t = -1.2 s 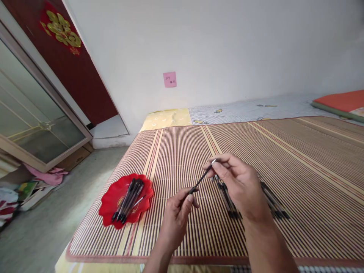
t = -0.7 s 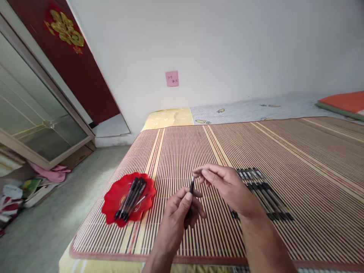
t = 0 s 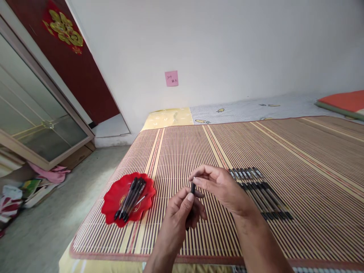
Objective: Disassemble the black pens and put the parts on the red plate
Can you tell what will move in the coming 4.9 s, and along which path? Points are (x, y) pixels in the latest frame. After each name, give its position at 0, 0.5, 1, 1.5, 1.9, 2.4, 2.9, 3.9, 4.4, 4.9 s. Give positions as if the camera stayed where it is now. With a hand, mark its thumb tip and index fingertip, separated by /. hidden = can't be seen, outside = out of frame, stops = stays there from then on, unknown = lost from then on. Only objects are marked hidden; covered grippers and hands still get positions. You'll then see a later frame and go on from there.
black pen: (191, 200) (197, 217) (196, 206) (195, 205) (192, 199) (196, 205) (197, 198) (170, 182) (177, 183) (184, 186)
black pen cap: hidden hidden hidden hidden hidden hidden hidden (213, 175) (209, 175) (204, 161)
left hand: (194, 192)/(202, 199) (194, 202)/(205, 211) (196, 194)/(201, 198) (198, 193)/(203, 196) (201, 195)/(196, 198) (202, 198)/(203, 208) (199, 196)/(211, 209) (174, 183)/(171, 187) (180, 185)/(177, 189) (186, 189)/(182, 191)
right hand: (192, 179)/(192, 181) (197, 185)/(194, 190) (192, 180)/(185, 183) (194, 179)/(187, 180) (190, 181)/(195, 185) (195, 175)/(197, 179) (198, 172)/(196, 175) (220, 169)/(214, 167) (210, 179)/(207, 178) (201, 164)/(202, 160)

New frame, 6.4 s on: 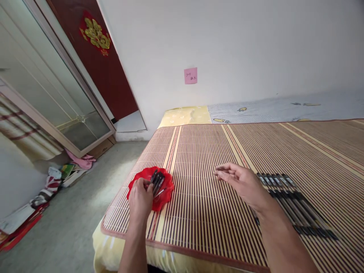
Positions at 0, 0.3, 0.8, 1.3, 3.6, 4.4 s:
black pen barrel: (253, 204) (253, 204) (253, 204) (253, 204) (232, 195) (233, 195)
left hand: (149, 183)/(149, 185) (152, 187)/(149, 188) (153, 187)/(148, 184) (172, 179)/(167, 179) (231, 204)/(230, 202) (230, 200)/(228, 200)
right hand: (216, 171)/(215, 170) (215, 172)/(213, 172) (234, 163)/(232, 163) (282, 154)/(277, 156) (250, 188)/(250, 195) (247, 195)/(243, 194)

